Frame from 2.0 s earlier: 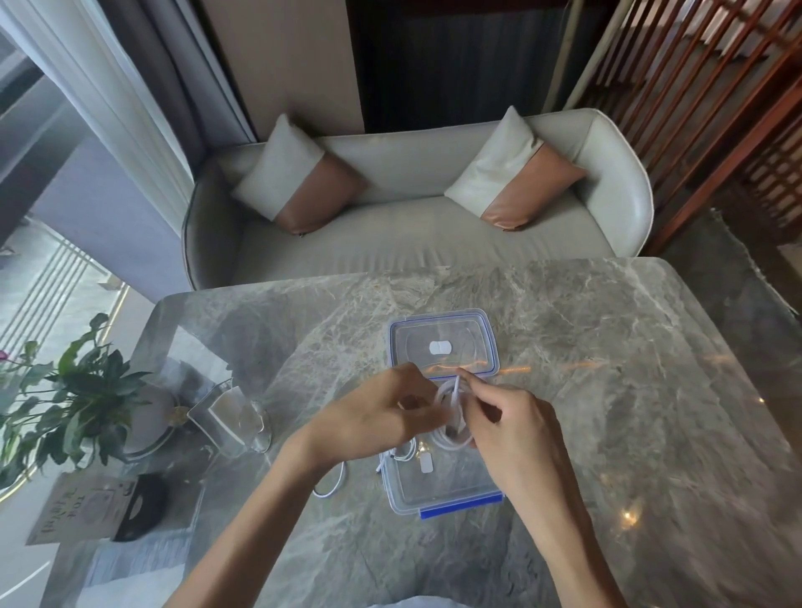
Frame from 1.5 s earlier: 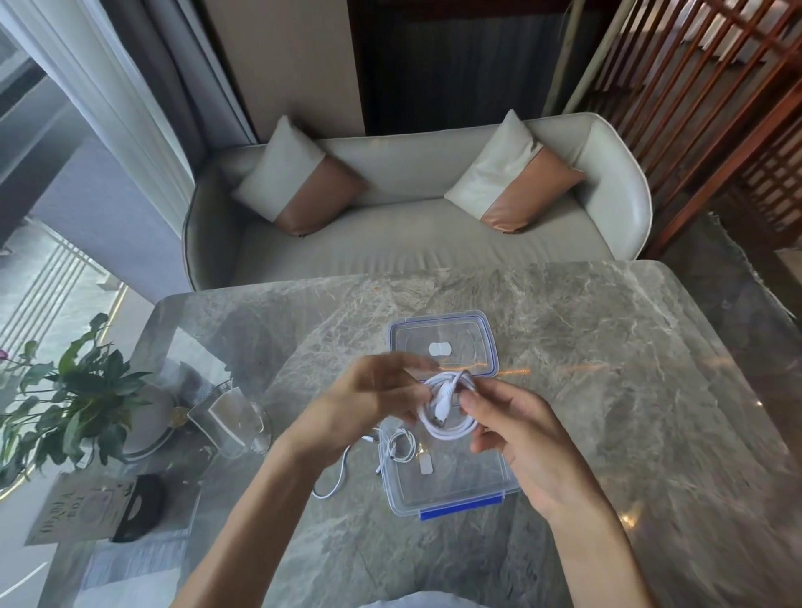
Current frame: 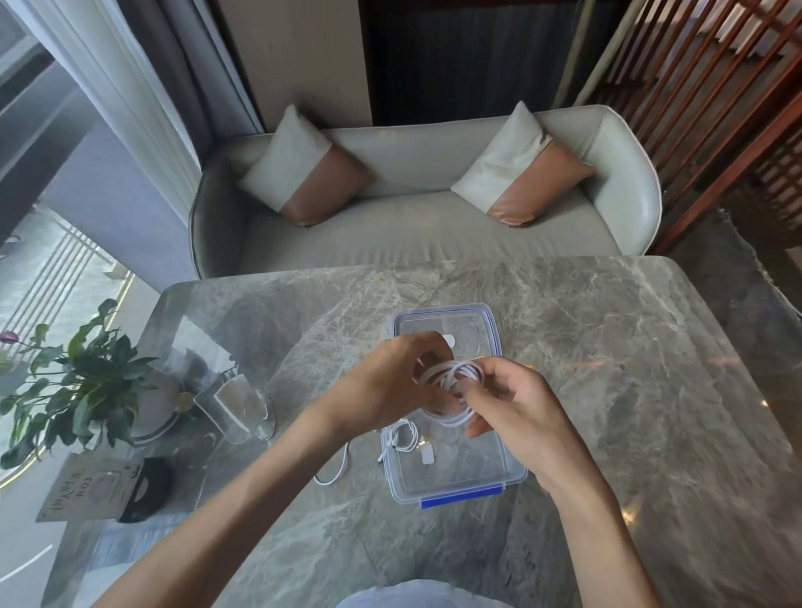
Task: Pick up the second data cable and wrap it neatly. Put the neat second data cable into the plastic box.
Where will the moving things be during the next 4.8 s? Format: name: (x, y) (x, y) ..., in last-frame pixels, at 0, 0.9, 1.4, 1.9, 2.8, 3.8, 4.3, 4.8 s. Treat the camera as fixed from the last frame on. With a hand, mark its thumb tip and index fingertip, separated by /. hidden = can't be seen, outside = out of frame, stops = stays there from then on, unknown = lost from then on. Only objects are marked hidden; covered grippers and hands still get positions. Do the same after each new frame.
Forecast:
white data cable: (451, 389) (441, 389) (439, 378) (429, 378) (435, 366) (447, 435) (433, 425) (433, 425)
left hand: (451, 404)/(449, 374) (445, 398)/(431, 378) (447, 379)/(455, 390) (429, 382)/(430, 370) (406, 384)/(430, 366) (393, 441)/(383, 426) (385, 455)/(380, 427) (386, 452)/(380, 424)
right hand: (463, 382)/(453, 379) (442, 387)/(435, 374) (441, 369)/(445, 360) (438, 369)/(432, 375) (431, 363)/(433, 362) (454, 434)/(454, 434) (444, 425)/(448, 427) (449, 429)/(446, 425)

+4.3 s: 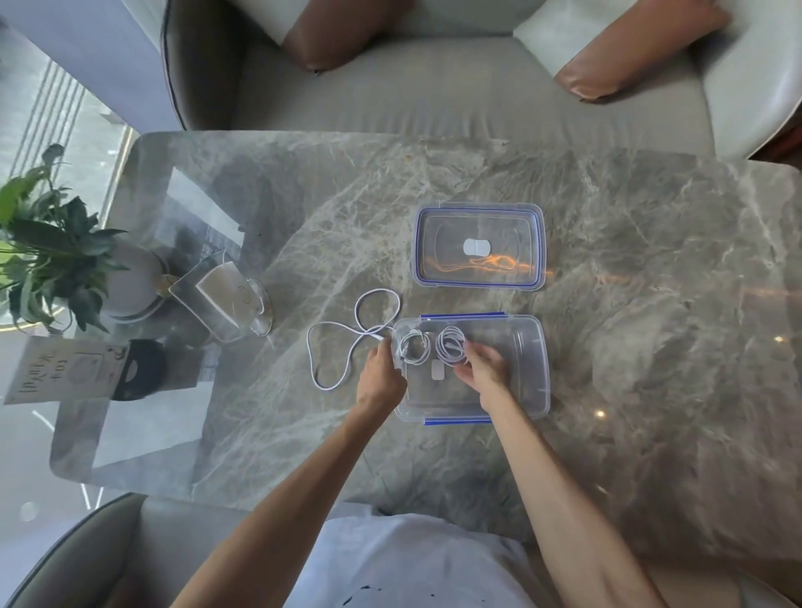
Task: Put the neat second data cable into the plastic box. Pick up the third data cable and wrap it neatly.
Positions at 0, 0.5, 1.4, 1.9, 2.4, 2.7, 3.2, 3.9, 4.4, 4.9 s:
white data cable: (355, 336) (355, 336) (321, 333) (183, 344) hidden hidden hidden hidden hidden hidden
left hand: (394, 374)/(390, 341) (395, 369)/(391, 337) (302, 383)/(318, 362) (216, 242)/(212, 207) unknown
right hand: (463, 347)/(467, 348) (468, 352)/(465, 345) (338, 378)/(326, 348) (303, 263)/(290, 273) unknown

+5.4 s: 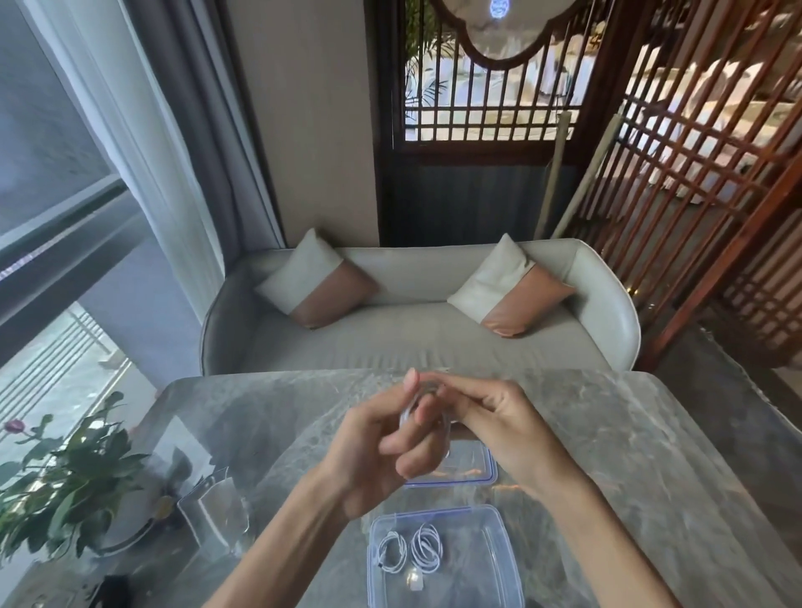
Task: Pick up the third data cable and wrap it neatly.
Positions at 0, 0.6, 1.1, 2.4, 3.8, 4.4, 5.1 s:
white data cable: (424, 411) (454, 384) (446, 391) (427, 404) (431, 431) (425, 419) (429, 434)
left hand: (423, 371)/(428, 434) (439, 387)/(422, 389) (415, 404)/(409, 393) (414, 395)/(413, 392) (432, 437)/(440, 439) (393, 403)/(416, 413) (407, 412)/(415, 435)
right hand: (439, 388)/(411, 380) (476, 366)/(466, 354) (467, 378)/(453, 371) (450, 398)/(435, 386) (451, 416)/(436, 417) (443, 403)/(429, 393) (430, 436)/(415, 416)

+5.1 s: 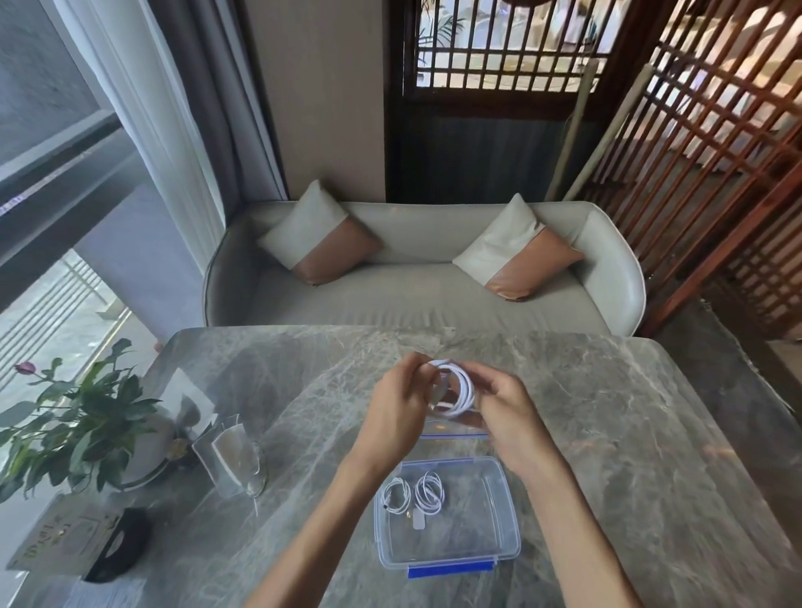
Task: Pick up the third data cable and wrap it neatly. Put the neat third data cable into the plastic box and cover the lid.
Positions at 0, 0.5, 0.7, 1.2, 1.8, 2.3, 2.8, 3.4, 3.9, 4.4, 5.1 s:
white data cable: (449, 387) (444, 385) (461, 385) (484, 383) (473, 384) (448, 423) (466, 490) (460, 494) (462, 494) (458, 490) (460, 487)
left hand: (428, 365)/(436, 388) (426, 377)/(427, 383) (439, 373)/(437, 387) (465, 362)/(457, 391) (453, 362)/(460, 371) (428, 428)/(448, 396) (393, 483)/(373, 456) (379, 517)/(379, 475) (378, 512)/(376, 469) (446, 505)/(453, 487) (454, 490)/(468, 484)
right hand: (448, 390)/(434, 369) (455, 401)/(449, 358) (451, 410)/(457, 359) (502, 376)/(499, 369) (505, 377)/(497, 374) (461, 428)/(467, 405) (470, 505)/(475, 500) (459, 508)/(462, 505) (466, 499)/(473, 491) (471, 508)/(473, 494) (486, 514)/(477, 496)

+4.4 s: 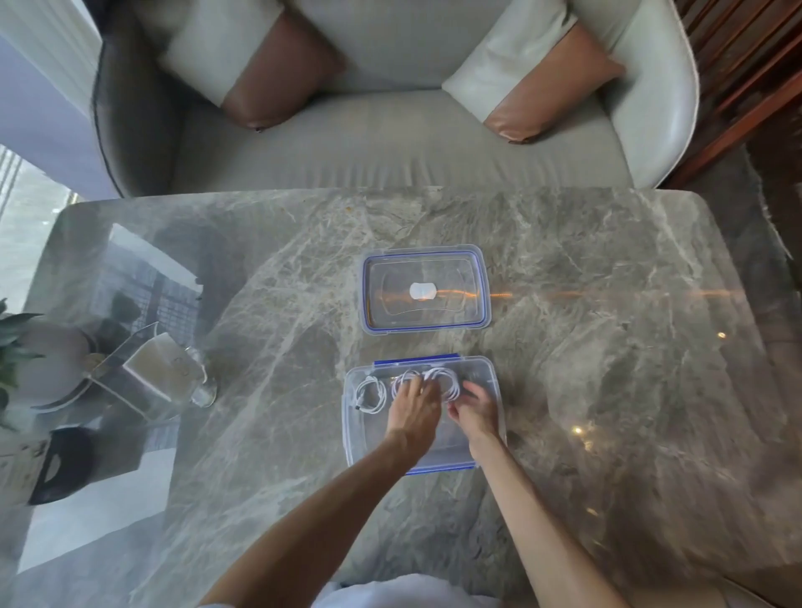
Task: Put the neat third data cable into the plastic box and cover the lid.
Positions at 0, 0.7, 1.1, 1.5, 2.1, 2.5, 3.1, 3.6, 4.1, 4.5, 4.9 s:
white data cable: (406, 382) (406, 382) (406, 382) (406, 382) (406, 382) (406, 382) (408, 391) (376, 414) (379, 403) stops
white data cable: (441, 384) (443, 386) (443, 387) (443, 387) (443, 387) (443, 387) (443, 389) (383, 375) (377, 371) stops
clear plastic box with blue latches: (424, 416) (424, 416) (424, 416) (424, 416) (424, 416) (424, 416) (426, 418) (393, 409) (403, 401) stops
clear plastic lid with blue rim: (424, 291) (424, 291) (424, 291) (420, 284) (418, 339) (426, 408) (425, 409) (395, 399) (403, 393) stops
left hand: (426, 409)/(434, 387) (435, 396)/(452, 386) (348, 293)/(340, 287) (362, 289)/(364, 294) (337, 357)/(322, 333) (367, 432)/(345, 399) (363, 433)/(346, 397) (396, 476)/(377, 468) (356, 403)/(366, 408) (369, 414)/(354, 402) (366, 412)/(352, 395)
right hand: (455, 405)/(458, 388) (471, 415)/(462, 395) (494, 294)/(488, 299) (491, 297)/(478, 295) (505, 325)/(506, 307) (492, 404)/(505, 379) (486, 403)/(496, 380) (442, 371)/(475, 340) (436, 400)/(470, 389) (436, 400)/(469, 395) (435, 403)/(449, 400)

